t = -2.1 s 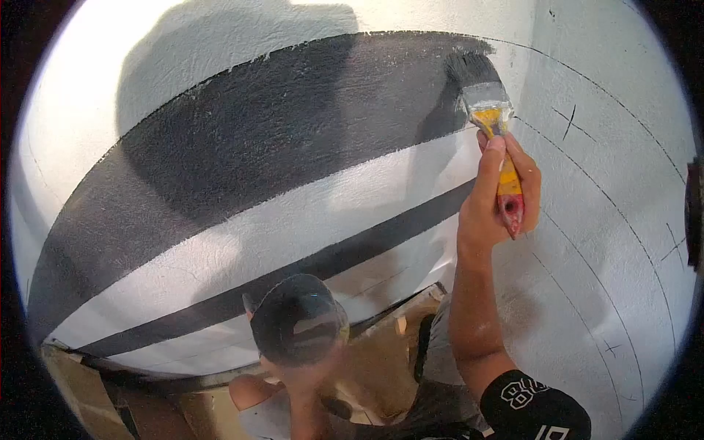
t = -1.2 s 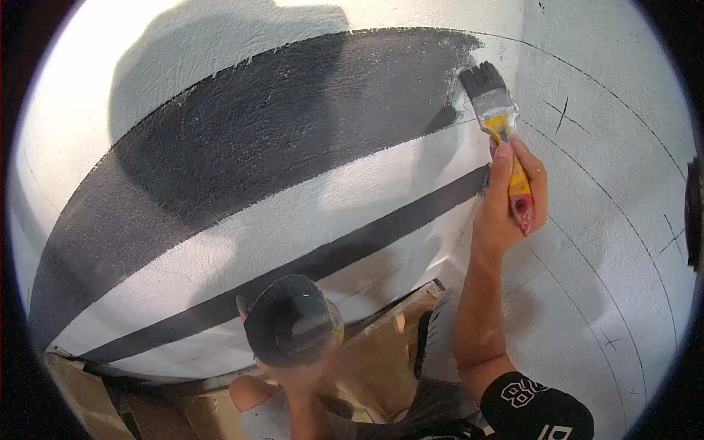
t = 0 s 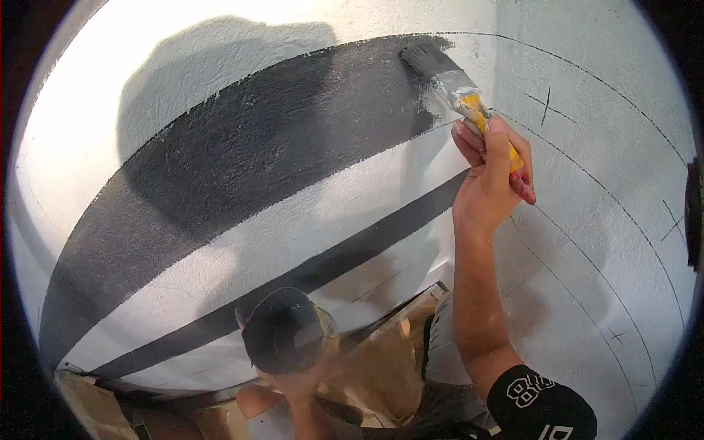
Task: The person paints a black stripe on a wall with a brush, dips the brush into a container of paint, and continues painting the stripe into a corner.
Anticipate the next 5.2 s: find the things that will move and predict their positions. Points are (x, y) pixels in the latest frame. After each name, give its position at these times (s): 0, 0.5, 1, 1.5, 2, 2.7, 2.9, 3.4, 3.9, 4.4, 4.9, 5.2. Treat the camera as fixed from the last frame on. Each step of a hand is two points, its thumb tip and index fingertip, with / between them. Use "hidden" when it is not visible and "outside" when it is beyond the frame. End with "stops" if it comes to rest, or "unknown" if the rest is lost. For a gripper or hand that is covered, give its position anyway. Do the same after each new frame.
yellow-handled paintbrush: (474, 112) (457, 117) (468, 115) (441, 116) (417, 138) (412, 142) (390, 145) (384, 164) (434, 154) (349, 195) (464, 136) (296, 211)
cut plastic paint container: (289, 331) (288, 328) (286, 328) (285, 331) (277, 335) (277, 335) (276, 336) (271, 338) (274, 339) (276, 340) (275, 340) (271, 345)
left hand: (331, 348)/(260, 326) (330, 346)/(263, 323) (325, 346)/(257, 323) (321, 349)/(254, 323) (320, 354)/(239, 329) (321, 353)/(245, 331) unknown
right hand: (496, 128)/(492, 121) (480, 133)/(479, 128) (483, 133)/(483, 129) (468, 136)/(469, 131) (428, 158)/(431, 148) (440, 154)/(440, 144) (414, 164)/(416, 152) (408, 176)/(410, 164) (448, 172)/(451, 165) (382, 216)/(378, 201) (469, 157)/(471, 143) (321, 234)/(310, 214)

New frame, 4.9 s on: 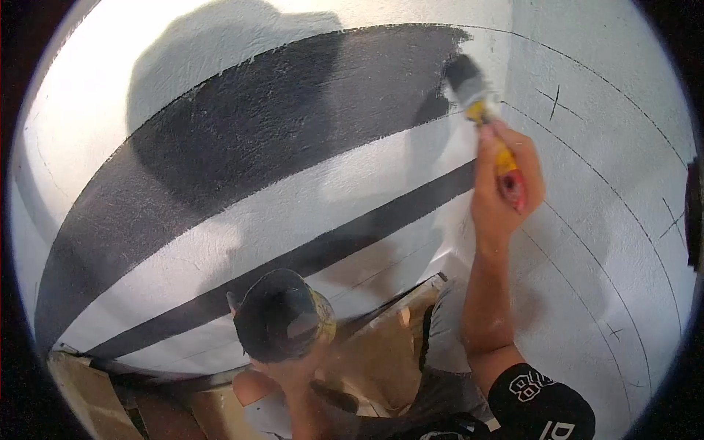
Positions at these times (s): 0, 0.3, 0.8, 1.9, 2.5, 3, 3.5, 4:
yellow-handled paintbrush: (482, 118) (326, 171) (441, 118) (303, 162) (309, 165) (319, 166) (325, 138) (252, 175)
cut plastic paint container: (283, 316) (278, 320) (268, 326) (231, 340) (234, 340) (236, 337) (233, 337) (212, 344)
left hand: (321, 336)/(247, 311) (315, 341)/(243, 317) (309, 348)/(232, 317) (263, 359)/(213, 344) (267, 355)/(212, 344) (273, 358)/(210, 334) (270, 355)/(206, 335) (250, 361)/(187, 338)
right hand: (486, 137)/(489, 124) (347, 197)/(341, 173) (453, 137)/(454, 121) (330, 187)/(337, 172) (342, 180)/(347, 161) (346, 183)/(346, 163) (355, 155)/(360, 142) (272, 193)/(273, 179)

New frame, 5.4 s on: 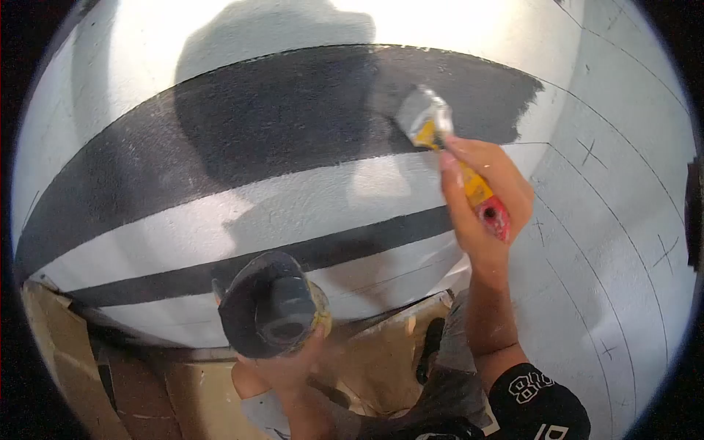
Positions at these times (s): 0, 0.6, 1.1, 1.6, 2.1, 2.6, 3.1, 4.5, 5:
yellow-handled paintbrush: (437, 137) (492, 135) (546, 135) (409, 141) (514, 133) (358, 190) (526, 170) (499, 274) (517, 248)
cut plastic paint container: (272, 307) (282, 307) (286, 306) (279, 311) (270, 314) (246, 310) (278, 300) (464, 286) (456, 273)
left hand: (318, 330)/(247, 301) (326, 330)/(249, 308) (326, 329)/(251, 306) (323, 330)/(245, 306) (308, 335)/(239, 315) (284, 328)/(220, 311) (314, 319)/(247, 298) (466, 301)/(435, 251) (461, 299)/(424, 242)
right hand: (449, 161)/(452, 146) (496, 158)/(502, 144) (549, 148)/(554, 138) (418, 170)/(428, 146) (520, 147)/(526, 135) (381, 211)/(379, 195) (532, 187)/(538, 175) (509, 269)/(511, 268) (545, 229)/(534, 235)

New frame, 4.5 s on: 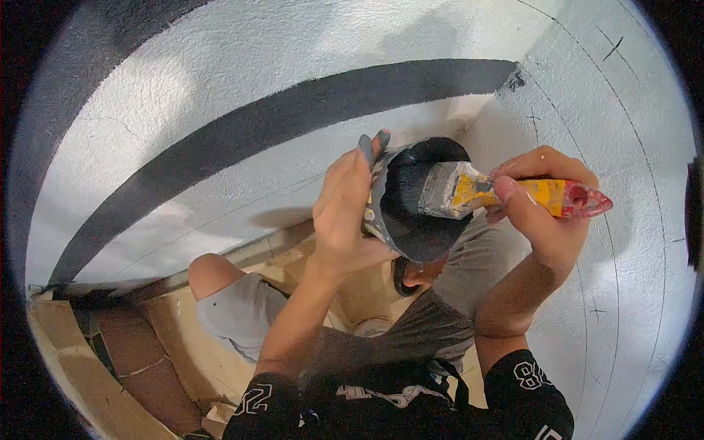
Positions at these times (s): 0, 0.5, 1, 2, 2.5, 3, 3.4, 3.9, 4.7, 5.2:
yellow-handled paintbrush: (482, 191) (517, 149) (580, 139) (585, 14) (583, 11) (603, 21) (584, 8) outside (582, 3) outside
cut plastic paint container: (418, 200) (406, 177) (478, 122) (396, 126) (388, 132) (373, 134) (370, 137) (363, 144) (348, 152) (361, 143)
left hand: (424, 222)/(362, 138) (416, 219)/(344, 122) (507, 179)/(435, 69) (445, 177)/(359, 95) (436, 181)/(350, 102) (424, 186)/(329, 111) (419, 186)/(330, 117) (408, 193)/(313, 120) (395, 201)/(289, 129) (413, 193)/(298, 112)
right hand: (503, 187)/(506, 185) (570, 130)/(547, 134) (606, 146)/(596, 133) (600, 35)/(594, 28) (593, 32)/(592, 28) (612, 38)/(609, 35) (595, 30)/(593, 26) (588, 20)/(587, 14) (595, 24)/(593, 20) (582, 12)/(586, 8)

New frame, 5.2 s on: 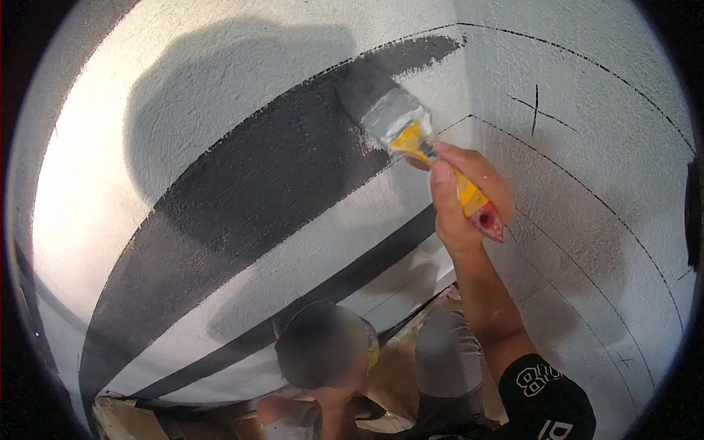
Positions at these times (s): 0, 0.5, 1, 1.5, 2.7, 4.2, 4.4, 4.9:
yellow-handled paintbrush: (418, 143) (463, 111) (481, 102) (422, 141) (397, 147) (479, 103) (490, 96) (487, 99)
cut plastic paint container: (327, 346) (323, 348) (320, 348) (317, 350) stops
left hand: (364, 367)/(289, 335) (361, 365)/(297, 338) (357, 365)/(296, 339) (354, 368)/(293, 343) stops
right hand: (439, 167)/(446, 147) (481, 134)/(482, 120) (494, 123)/(495, 111) (444, 165)/(450, 147) (424, 178)/(433, 159) (490, 124)/(494, 114) (497, 116)/(499, 107) (499, 122)/(502, 110)

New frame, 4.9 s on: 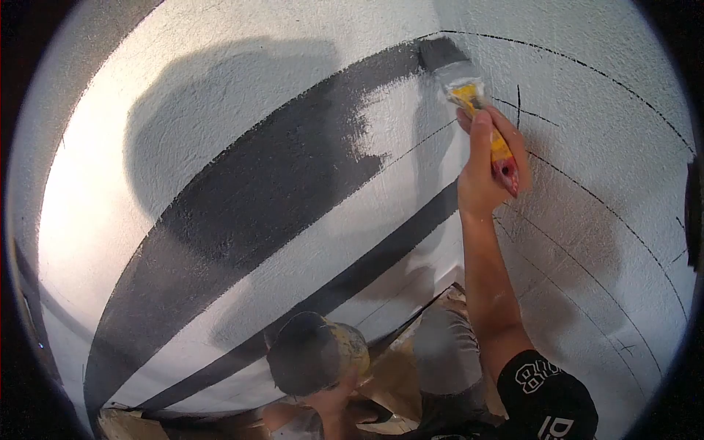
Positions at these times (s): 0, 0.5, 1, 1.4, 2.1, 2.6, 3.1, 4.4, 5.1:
yellow-handled paintbrush: (470, 102) (475, 102) (471, 97) (476, 95) (480, 99) (484, 94) (493, 95) (480, 99) (478, 92)
right hand: (482, 123)/(485, 111) (493, 115)/(494, 104) (486, 110)/(487, 101) (493, 107)/(492, 98) (496, 110)/(496, 98) (503, 102)/(497, 92) (512, 106)/(509, 95) (498, 108)/(497, 100) (489, 99)/(487, 91)

